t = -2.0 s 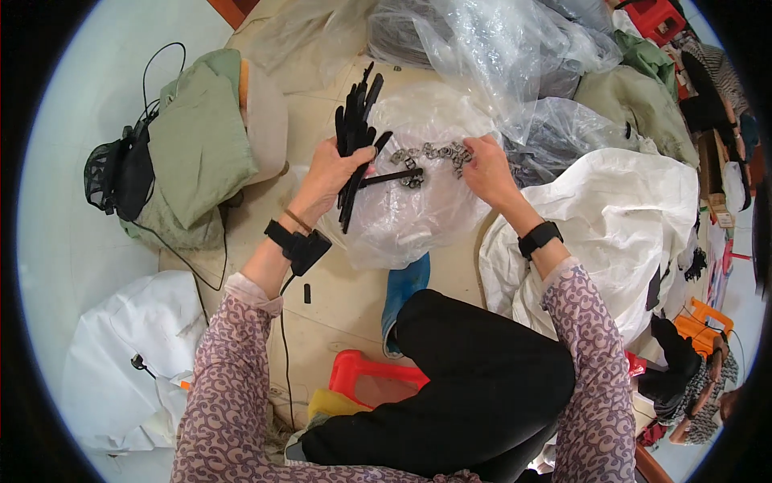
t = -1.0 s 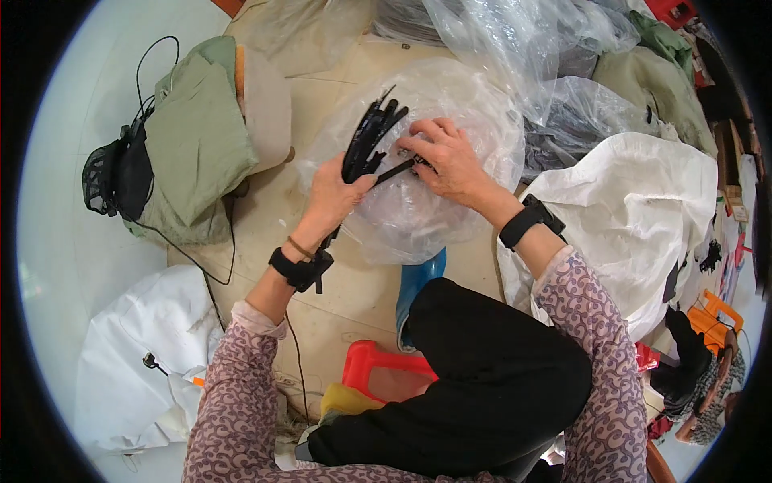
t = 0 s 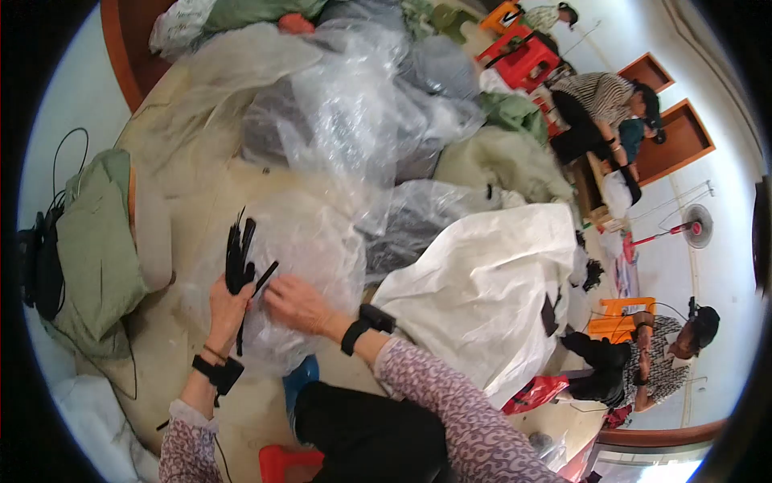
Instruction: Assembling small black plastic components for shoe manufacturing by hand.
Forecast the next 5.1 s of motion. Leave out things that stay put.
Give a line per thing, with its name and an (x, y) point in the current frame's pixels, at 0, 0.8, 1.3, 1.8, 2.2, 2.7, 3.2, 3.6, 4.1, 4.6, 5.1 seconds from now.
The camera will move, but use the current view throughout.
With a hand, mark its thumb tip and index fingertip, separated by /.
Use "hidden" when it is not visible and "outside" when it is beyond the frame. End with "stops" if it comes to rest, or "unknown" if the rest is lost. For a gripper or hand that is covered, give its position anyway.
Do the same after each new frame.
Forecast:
bundle of black straps: (238, 266) (243, 258) (248, 259) (277, 279) (275, 294) stops
handful of metal buckles: (284, 283) (288, 275) (309, 260) (383, 251) (569, 233) (624, 267) (627, 294) (625, 294) (609, 296) (657, 292) (691, 288)
left hand: (252, 281)/(249, 282) (261, 273)/(257, 273) (262, 281)/(254, 277) (281, 306)/(270, 271) (283, 335)/(278, 315) (357, 458)/(360, 444) (368, 471)/(377, 459) (369, 470)/(376, 461) (367, 469)/(375, 459) (368, 459)/(374, 453) (347, 449)/(354, 444)
right hand: (273, 306)/(274, 298) (273, 280)/(278, 276) (300, 239)/(298, 250) (389, 222)/(376, 234) (590, 212)/(571, 210) (644, 245)/(630, 241) (647, 267)/(636, 269) (645, 270)/(634, 270) (630, 273)/(617, 274) (728, 270)/(722, 275) (700, 272)/(698, 275)

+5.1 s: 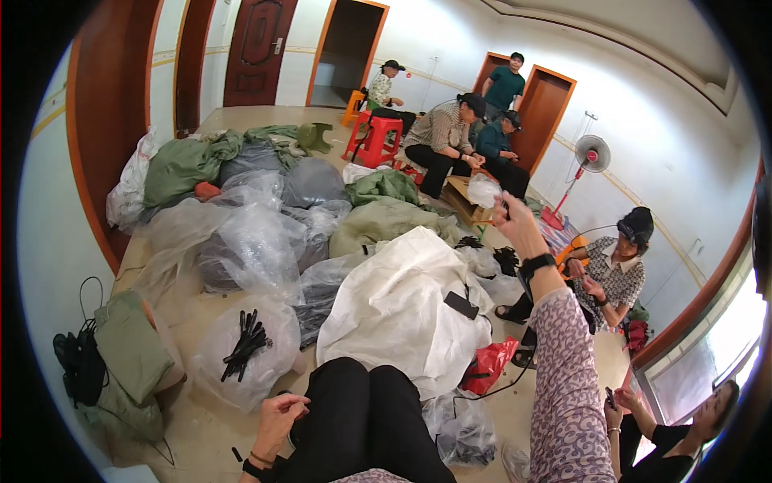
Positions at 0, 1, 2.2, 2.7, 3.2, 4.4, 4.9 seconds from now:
handful of metal buckles: (503, 206) (518, 190) (517, 123) (421, 116) (473, 147) (512, 200) hidden
left hand: (301, 403)/(307, 403) (297, 408)/(303, 408) (290, 406)/(296, 407) (263, 422)/(270, 417) (276, 426)/(283, 423) stops
right hand: (501, 191)/(500, 196) (519, 172)/(510, 177) (514, 101)/(509, 108) (421, 98)/(420, 103) (472, 127)/(466, 132) (513, 182)/(498, 188) (500, 199)/(501, 204)

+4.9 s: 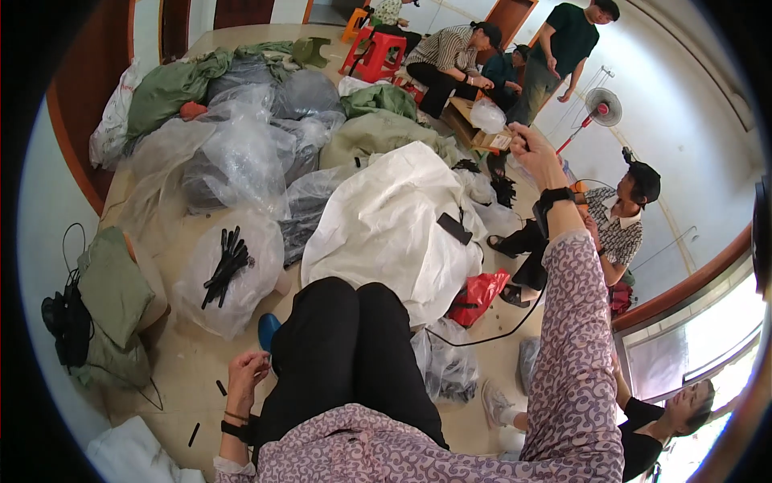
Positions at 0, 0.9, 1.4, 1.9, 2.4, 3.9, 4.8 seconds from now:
left hand: (261, 356)/(266, 356) (264, 355)/(268, 358) (258, 362)/(262, 365) (260, 364)/(262, 367) (264, 350)/(268, 354) (239, 278)/(238, 271) (226, 250)/(223, 249)
right hand: (511, 122)/(511, 127) (539, 149)/(540, 152) (564, 123)/(564, 129) (542, 131)/(541, 133) (503, 75)/(509, 61) (409, 310)/(400, 304) (406, 310)/(397, 303)

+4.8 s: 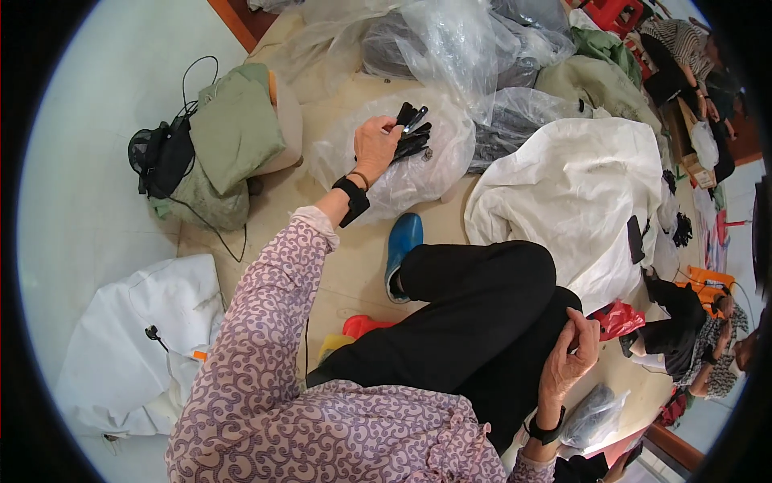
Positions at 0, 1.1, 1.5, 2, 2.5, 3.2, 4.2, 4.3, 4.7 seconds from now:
single black strap: (413, 121) (551, 318) (552, 323) (527, 358) (534, 323) (550, 318) (550, 343) (551, 350) (558, 403)
single metal buckle: hidden hidden hidden hidden hidden (429, 155) (517, 210) (550, 256) (560, 360)
left hand: (400, 129)/(395, 126) (541, 323)/(534, 333) (555, 304)/(543, 309) (535, 314)/(528, 316) (536, 305)/(530, 306) (428, 161)/(431, 150) (504, 206)/(511, 213) (540, 250)/(544, 258) (555, 359)/(559, 350)
right hand: (572, 321)/(571, 309) (551, 330)/(553, 322) (545, 324)/(540, 309) (535, 339)/(531, 323) (535, 329)/(532, 319) (548, 318)/(539, 315) (553, 330)/(544, 323) (554, 341)/(544, 333) (579, 378)/(559, 376)

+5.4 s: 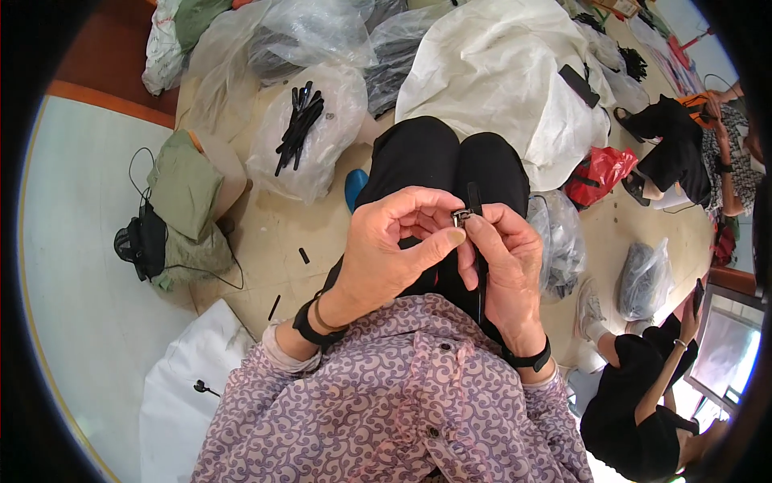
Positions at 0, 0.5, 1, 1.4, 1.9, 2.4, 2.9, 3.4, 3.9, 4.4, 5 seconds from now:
single black strap: (479, 248) (467, 254) (459, 268) (450, 255) (456, 260) (467, 245) (462, 294) (444, 314) (444, 305) (450, 271) (448, 285)
single metal buckle: (461, 217) (449, 207) (443, 232) (446, 249) (448, 255) (460, 239) (456, 292) (451, 320) (455, 313) (460, 282) (456, 267)
left hand: (456, 233)/(456, 204) (436, 206)/(441, 190) (430, 227)/(442, 217) (435, 245)/(439, 231) (433, 240)/(420, 242) (445, 220)/(430, 231) (449, 266)/(423, 279) (437, 286)/(414, 311) (439, 275)/(424, 304) (442, 280)/(454, 275) (444, 273)/(445, 263)
right hand: (474, 219)/(462, 225) (471, 232)/(450, 249) (462, 249)/(445, 264) (448, 254)/(451, 235) (431, 266)/(442, 245) (451, 255)/(463, 238) (442, 301)/(451, 285) (431, 325)/(441, 304) (438, 322)/(445, 299) (442, 309)/(454, 271) (458, 295)/(462, 273)

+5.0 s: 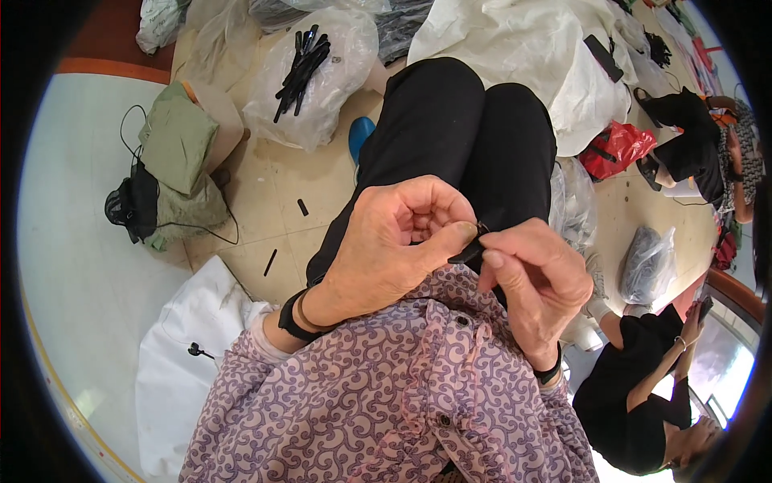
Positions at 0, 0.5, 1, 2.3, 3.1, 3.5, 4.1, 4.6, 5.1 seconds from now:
single black strap: (470, 249) (492, 237) (492, 237) (496, 225) (516, 222) (510, 226) (500, 261) (505, 261) (516, 254)
single metal buckle: (481, 228) (492, 231) (491, 234) (492, 226) (504, 231) (508, 231) (504, 254) (510, 250) (520, 260)
left hand: (466, 235)/(468, 223) (476, 238)/(483, 217) (470, 252)/(492, 216) (468, 234)/(485, 205) (481, 239)/(484, 210) (486, 244)/(488, 204) (514, 206)/(511, 197) (510, 195)/(507, 193) (515, 224)/(504, 227)
right hand: (481, 262)/(490, 236) (502, 261)/(506, 242) (524, 257)/(510, 241) (488, 248)/(501, 208) (524, 231)/(518, 220) (543, 213)/(525, 227) (520, 225)/(508, 222) (501, 270)/(519, 226) (517, 273)/(531, 241)

